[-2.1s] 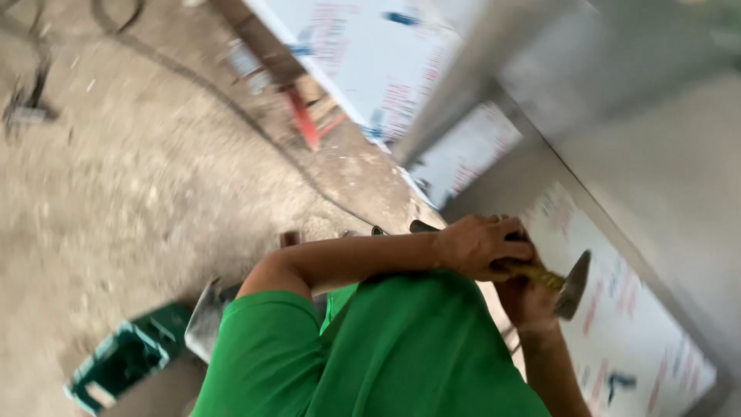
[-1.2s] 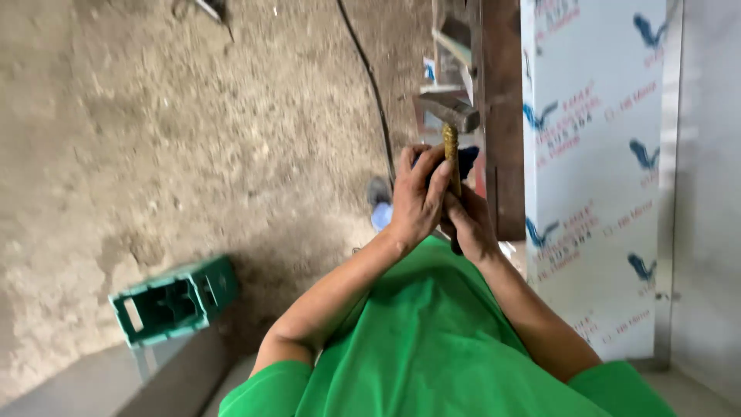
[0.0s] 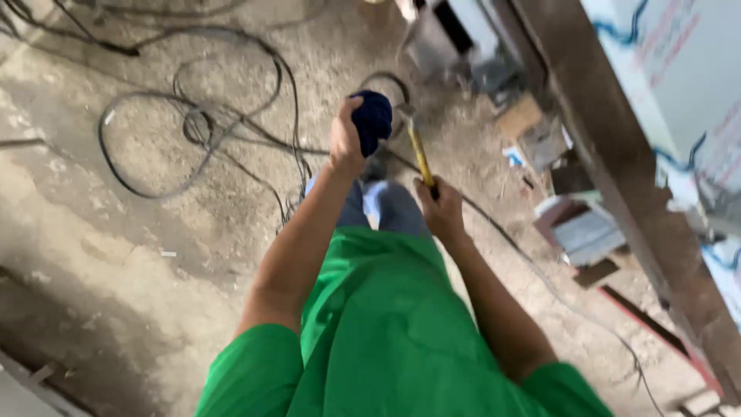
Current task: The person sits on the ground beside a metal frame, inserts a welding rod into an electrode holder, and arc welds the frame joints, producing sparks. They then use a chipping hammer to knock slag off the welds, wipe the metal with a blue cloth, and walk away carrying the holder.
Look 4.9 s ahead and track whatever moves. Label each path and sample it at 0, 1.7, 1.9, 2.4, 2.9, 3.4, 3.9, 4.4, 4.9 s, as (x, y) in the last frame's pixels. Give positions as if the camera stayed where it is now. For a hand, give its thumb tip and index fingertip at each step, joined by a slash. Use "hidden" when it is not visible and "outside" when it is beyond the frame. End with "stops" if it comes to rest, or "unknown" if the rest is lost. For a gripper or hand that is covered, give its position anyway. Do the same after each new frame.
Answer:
yellow-handled chipping hammer: (419, 156) (382, 91) (378, 104) (390, 171) (361, 253) outside outside outside outside
blue cloth: (372, 119) outside outside outside (376, 44) (477, 399) outside outside outside
left hand: (364, 103)/(372, 100) outside outside outside (385, 13)/(404, 35) (503, 409)/(492, 408) outside outside outside
right hand: (419, 186)/(425, 188) (369, 104)/(368, 114) (367, 118)/(368, 131) (371, 182)/(368, 194) (343, 261)/(340, 266) outside outside outside outside

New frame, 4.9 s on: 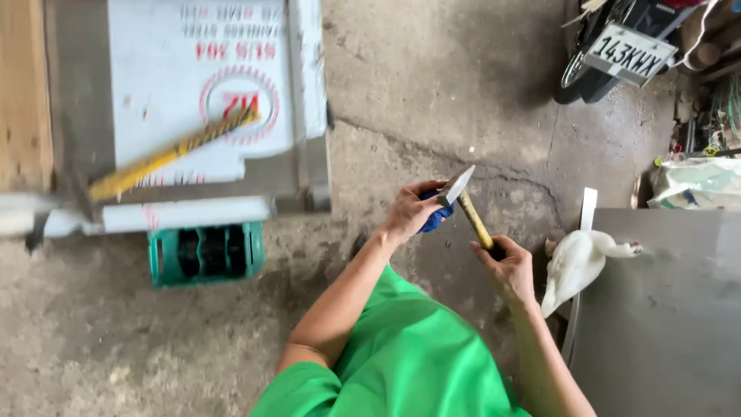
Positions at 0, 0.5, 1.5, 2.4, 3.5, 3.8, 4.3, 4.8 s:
yellow-handled chipping hammer: (471, 214) outside outside outside outside outside outside outside
blue cloth: (435, 217) outside outside outside outside outside outside outside
left hand: (446, 199)/(453, 188) outside outside outside outside outside outside outside
right hand: (475, 246)/(482, 246) outside outside outside outside outside outside outside

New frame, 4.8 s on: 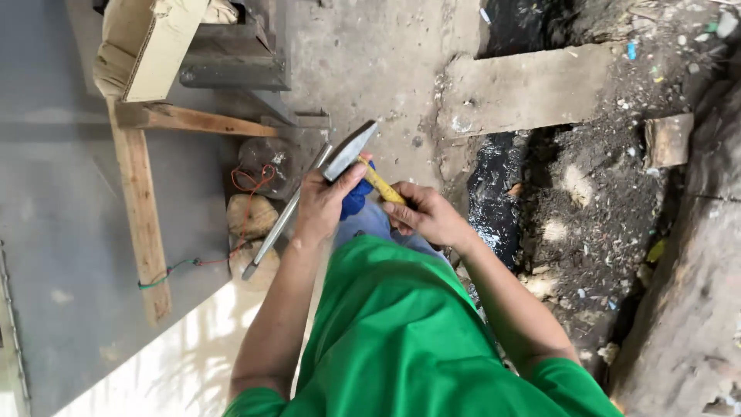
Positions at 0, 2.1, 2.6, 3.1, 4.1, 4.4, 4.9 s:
yellow-handled chipping hammer: (379, 183) outside outside outside outside outside outside
blue cloth: (357, 193) outside outside outside outside outside outside
left hand: (361, 169)/(365, 159) outside outside outside outside outside outside

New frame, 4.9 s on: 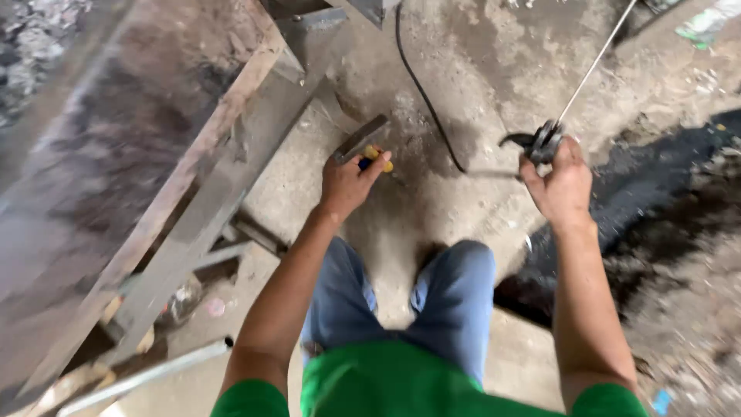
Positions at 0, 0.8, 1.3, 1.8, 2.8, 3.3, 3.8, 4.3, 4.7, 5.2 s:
yellow-handled chipping hammer: (375, 156) (365, 155) (411, 142) (439, 68) (438, 51) (434, 55) (412, 56) (367, 65) (378, 44) (374, 44)
blue cloth: (366, 163) (360, 168) (396, 154) (356, 121) (365, 110) (382, 77) (385, 83) (375, 95) (375, 83) (373, 69)
black electrode holder with welding rod: (541, 145) (400, 191) (384, 201) stops
left hand: (388, 156)/(378, 155) (374, 156)/(364, 160) (410, 152)/(408, 157) (371, 110)/(369, 101) (366, 91)/(361, 68) (368, 51)/(371, 24) (373, 53)/(376, 38) (372, 48)/(375, 34) (362, 48)/(362, 16) (362, 31)/outside
right hand: (524, 158)/(541, 153) (397, 192)/(413, 184) (418, 181)/(413, 161) (425, 72)/(428, 79) (421, 49)/(421, 47) (415, 54)/(417, 48) (397, 53)/(404, 50) (372, 90)/(386, 64) (379, 62)/(392, 36) (379, 64)/(387, 39)

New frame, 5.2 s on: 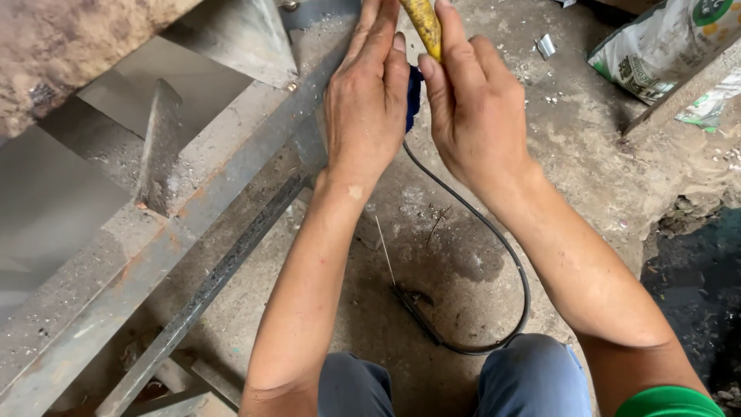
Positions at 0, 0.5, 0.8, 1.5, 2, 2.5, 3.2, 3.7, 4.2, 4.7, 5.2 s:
yellow-handled chipping hammer: (426, 25) (450, 63) (531, 64) (466, 47) (477, 39) (438, 195) (368, 267) (446, 244) (408, 308) (366, 310) (406, 307)
blue cloth: (412, 97) (421, 93) (423, 95) (420, 95) (420, 99) (390, 189) (353, 269) (422, 243) (388, 314) (373, 277) (411, 279)
black electrode holder with welding rod: (415, 310) (415, 310) (415, 310) (415, 310) (415, 310) (415, 310) (418, 307) (537, 208) (540, 308) (566, 386) (601, 363)
left hand: (397, 42)/outside (404, 38)/outside (406, 45)/outside (408, 40)/outside (408, 42)/outside (430, 183)/(412, 175) (362, 254)/(361, 245) (448, 236)/(439, 242) (438, 300)/(436, 284) (402, 316)/(374, 302) (435, 318)/(421, 305)
right hand: (431, 65)/(450, 10) (448, 85)/(453, 61) (487, 69)/(481, 75) (444, 73)/(446, 85) (454, 60)/(452, 76) (426, 191)/(433, 177) (426, 331)/(433, 314) (523, 241)/(528, 232) (485, 292)/(492, 291) (622, 284)/(556, 366) (562, 338)/(530, 329)

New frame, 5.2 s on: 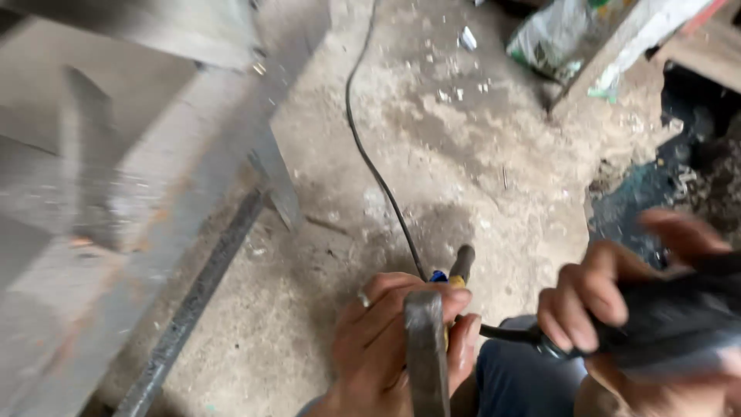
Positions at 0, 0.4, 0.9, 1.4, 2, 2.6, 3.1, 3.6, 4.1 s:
yellow-handled chipping hammer: (440, 313) (429, 330) (438, 324) (426, 316) (434, 321) (436, 320) (437, 320) (438, 326) (441, 329)
blue cloth: (438, 278) (401, 348) (416, 340) (403, 331) (412, 335) (413, 334) (414, 335) (416, 339) (418, 340)
black electrode holder with welding rod: (671, 324) (557, 264) (539, 261) (524, 249) (532, 257) (524, 254) (528, 257) (530, 265) (534, 266)
left hand: (476, 317)/(460, 306) (460, 311)/(455, 300) (469, 309)/(454, 297) (455, 294)/(440, 285) (462, 302)/(453, 293) (466, 301)/(454, 297) (465, 300)/(454, 295) (469, 311)/(457, 306) (470, 316)/(456, 306)
right hand: (625, 306)/(578, 305) (511, 278)/(519, 262) (500, 267)/(520, 251) (489, 257)/(510, 240) (493, 262)/(512, 251) (490, 261)/(513, 244) (492, 263)/(512, 248) (497, 273)/(514, 260) (496, 273)/(510, 264)

